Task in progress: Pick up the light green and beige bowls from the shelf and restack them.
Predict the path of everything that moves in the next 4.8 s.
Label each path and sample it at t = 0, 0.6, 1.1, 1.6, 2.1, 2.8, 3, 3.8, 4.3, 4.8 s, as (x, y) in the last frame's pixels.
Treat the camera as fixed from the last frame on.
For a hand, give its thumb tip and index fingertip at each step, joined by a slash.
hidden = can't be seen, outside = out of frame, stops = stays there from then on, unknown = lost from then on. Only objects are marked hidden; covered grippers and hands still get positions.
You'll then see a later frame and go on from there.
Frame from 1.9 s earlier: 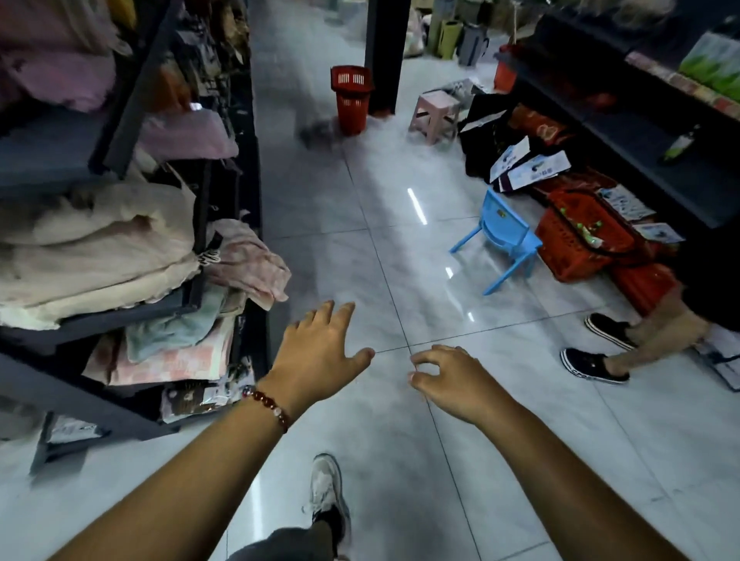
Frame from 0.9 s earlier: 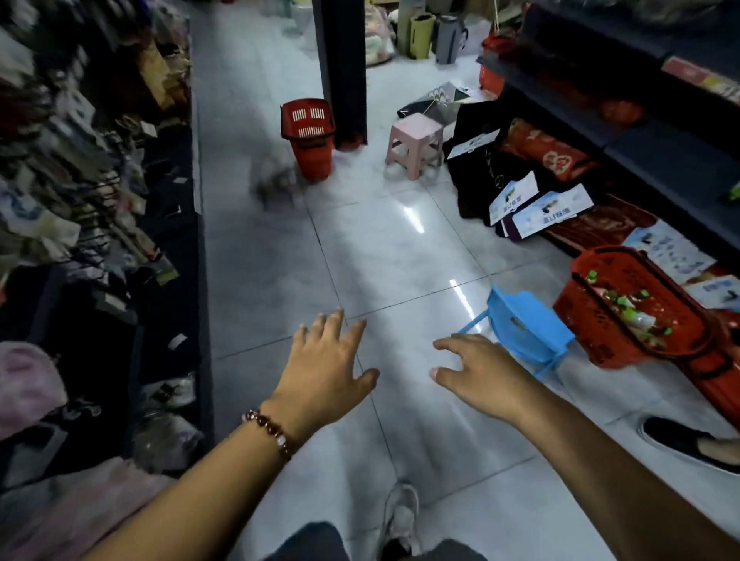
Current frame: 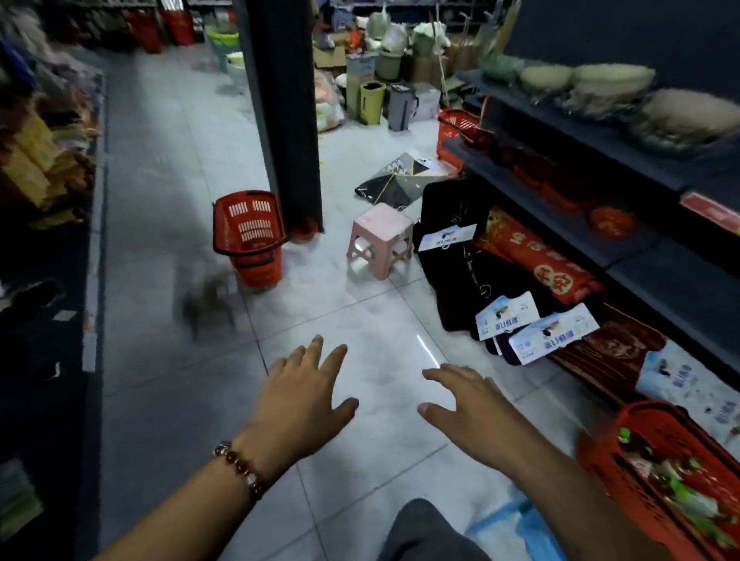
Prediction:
light green octagonal bowl: (613, 73) (613, 73) (613, 73) (613, 73) (613, 73) (613, 73) (613, 73) (603, 67) (589, 50) (539, 34)
left hand: (360, 392)/(345, 334) (409, 191)/(404, 167) (416, 122)/(414, 121) (457, 67)/(461, 68) (531, 56)/(544, 42) (569, 62)/(583, 54) (572, 67)/(583, 63) (582, 44)/(583, 47) (561, 28)/(559, 25) (519, 30)/(521, 29)
right hand: (421, 397)/(420, 362) (453, 194)/(455, 188) (444, 121)/(446, 118) (482, 69)/(494, 65) (547, 61)/(562, 57) (574, 64)/(591, 56) (576, 68)/(593, 58) (617, 45)/(631, 57) (590, 56)/(595, 52) (553, 34)/(553, 38)

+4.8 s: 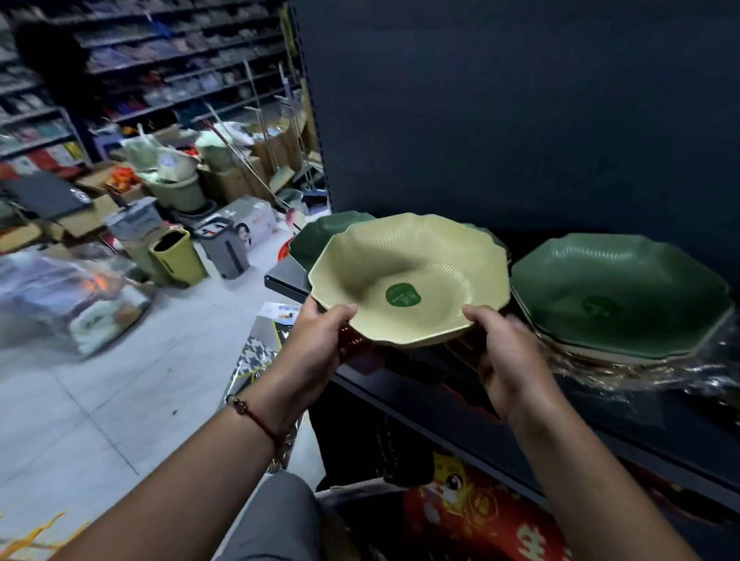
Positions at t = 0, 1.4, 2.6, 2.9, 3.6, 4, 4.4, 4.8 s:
light green octagonal bowl: (409, 279) (352, 245) (343, 249) stops
green octagonal bowl: (619, 295) (619, 295) (619, 295) (619, 295) (597, 299) (566, 279) (423, 233) (331, 224)
left hand: (353, 309)/(355, 291) (290, 248)/(291, 242) (451, 297)/(477, 266) (526, 326)/(539, 314) (525, 291)/(525, 291) (491, 259)/(499, 255) (355, 229)/(364, 229) (280, 232)/(283, 239)
right hand: (460, 304)/(459, 302) (354, 245)/(371, 236) (501, 316)/(532, 286) (564, 340)/(581, 318) (584, 321)/(577, 325) (560, 301)/(560, 297) (405, 242)/(400, 238) (326, 239)/(322, 236)

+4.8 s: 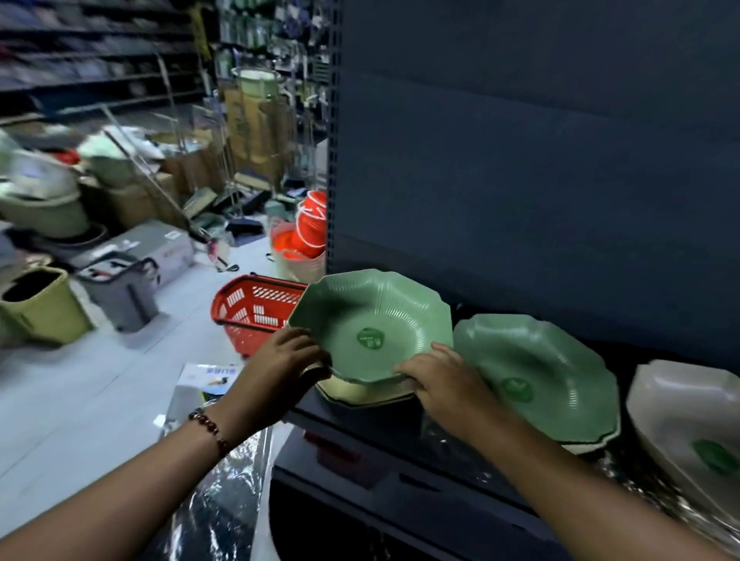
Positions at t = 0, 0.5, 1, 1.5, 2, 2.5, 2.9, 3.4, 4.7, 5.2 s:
green octagonal bowl: (370, 325) (368, 341) (362, 339) (362, 339) (362, 339) (362, 339) (362, 339) (362, 339) hidden hidden
beige octagonal bowl: (691, 434) (691, 434) (691, 434) (691, 434) (701, 437) (719, 460) (606, 385) (374, 334) (365, 335) (365, 335)
left hand: (333, 368)/(328, 371) (314, 392)/(320, 376) (391, 406)/(388, 367) (639, 489)/(656, 441) (660, 476)/(670, 481) (698, 484)/(711, 483) (564, 414)/(562, 404) (323, 365)/(323, 360) (475, 435)/(472, 402) (488, 433)/(471, 418)
right hand: (404, 375)/(390, 365) (386, 391)/(373, 382) (429, 403)/(427, 357) outside outside outside (703, 488)/(664, 465) (396, 390)/(384, 382) (533, 444)/(534, 402) (542, 449)/(538, 431)

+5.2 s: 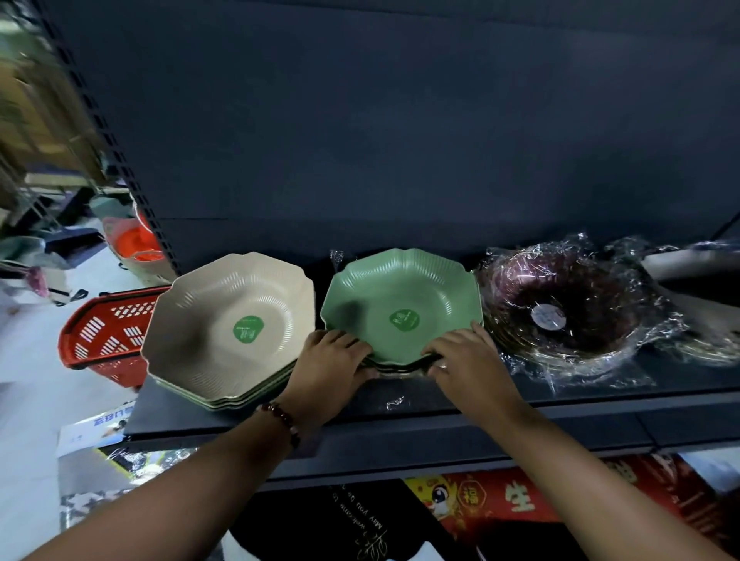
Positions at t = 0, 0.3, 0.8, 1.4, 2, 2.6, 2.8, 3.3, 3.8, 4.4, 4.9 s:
green octagonal bowl: (401, 305) (401, 309) (394, 310) (229, 311) (226, 320) (224, 322) (224, 322) (224, 322) (224, 322) (224, 322) hidden
green octagonal bowl: hidden hidden (404, 315) (404, 315) (404, 315) (404, 315) (404, 315) (404, 319) (397, 319) (244, 301) (224, 317)
left hand: (378, 370)/(363, 361) (370, 359)/(367, 349) (357, 339)/(344, 319) (197, 378)/(181, 362) (183, 399)/(179, 386) (362, 377)/(364, 335) (379, 375)/(376, 347) (374, 375)/(362, 364) (350, 360)/(347, 329) (197, 360)/(199, 342) (174, 385)/(184, 377)
right hand: (427, 363)/(421, 349) (426, 358)/(421, 344) (415, 334)/(409, 327) (260, 357)/(256, 353) (254, 379)/(248, 365) (410, 364)/(408, 324) (428, 363)/(427, 334) (435, 360)/(431, 351) (420, 351)/(409, 342) (270, 352)/(266, 346) (256, 371)/(248, 369)

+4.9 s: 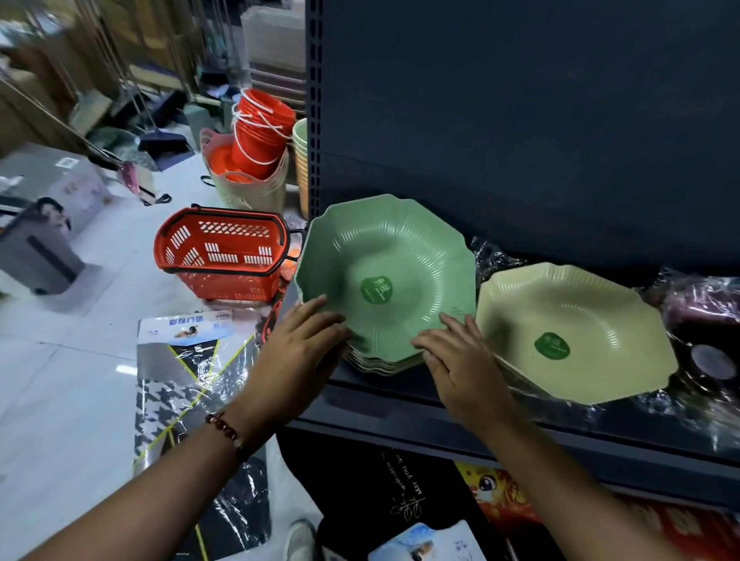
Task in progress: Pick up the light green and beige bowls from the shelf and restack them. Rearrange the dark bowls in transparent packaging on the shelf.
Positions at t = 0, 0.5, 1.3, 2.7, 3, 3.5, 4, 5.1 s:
light green octagonal bowl: (573, 332) (573, 332) (560, 332) (435, 280) (403, 279) (399, 269) stops
left hand: (346, 340)/(348, 333) (363, 361)/(368, 331) (557, 404)/(529, 387) (396, 341)/(386, 325) (356, 344)/(358, 331) (375, 350)/(367, 316) (595, 382)/(580, 307) outside
right hand: (426, 347)/(409, 340) (418, 360)/(418, 315) (632, 402)/(615, 380) (468, 335)/(463, 325) (437, 344)/(425, 338) (428, 347)/(417, 313) (616, 377)/(637, 323) outside

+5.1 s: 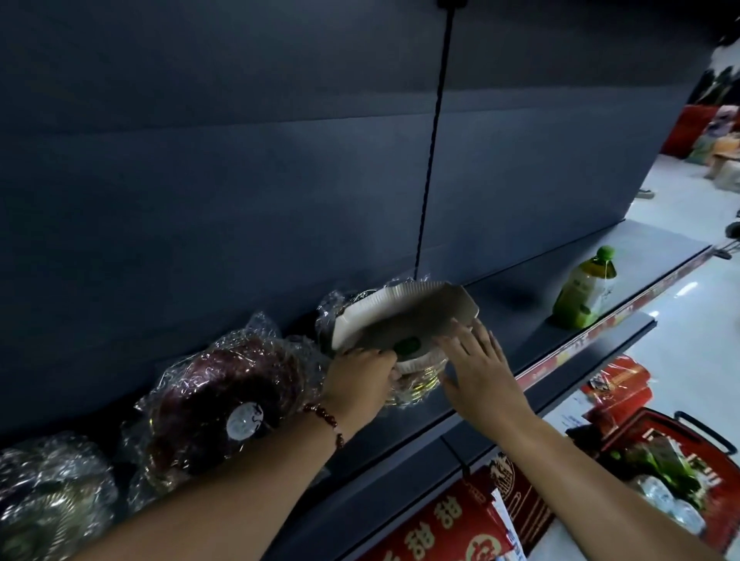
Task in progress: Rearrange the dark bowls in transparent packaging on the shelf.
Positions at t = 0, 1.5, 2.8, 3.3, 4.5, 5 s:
beige octagonal bowl: (405, 324) outside outside outside stops
dark purple bowl in clear wrap: (225, 405) (225, 405) (225, 405) (225, 405) (200, 363) outside
left hand: (400, 363)/(391, 367) outside outside outside/(6, 533) (175, 418)/(177, 424) outside
right hand: (442, 367)/(433, 323) outside outside outside/(85, 503) (269, 434)/(273, 359) (48, 518)/(21, 425)

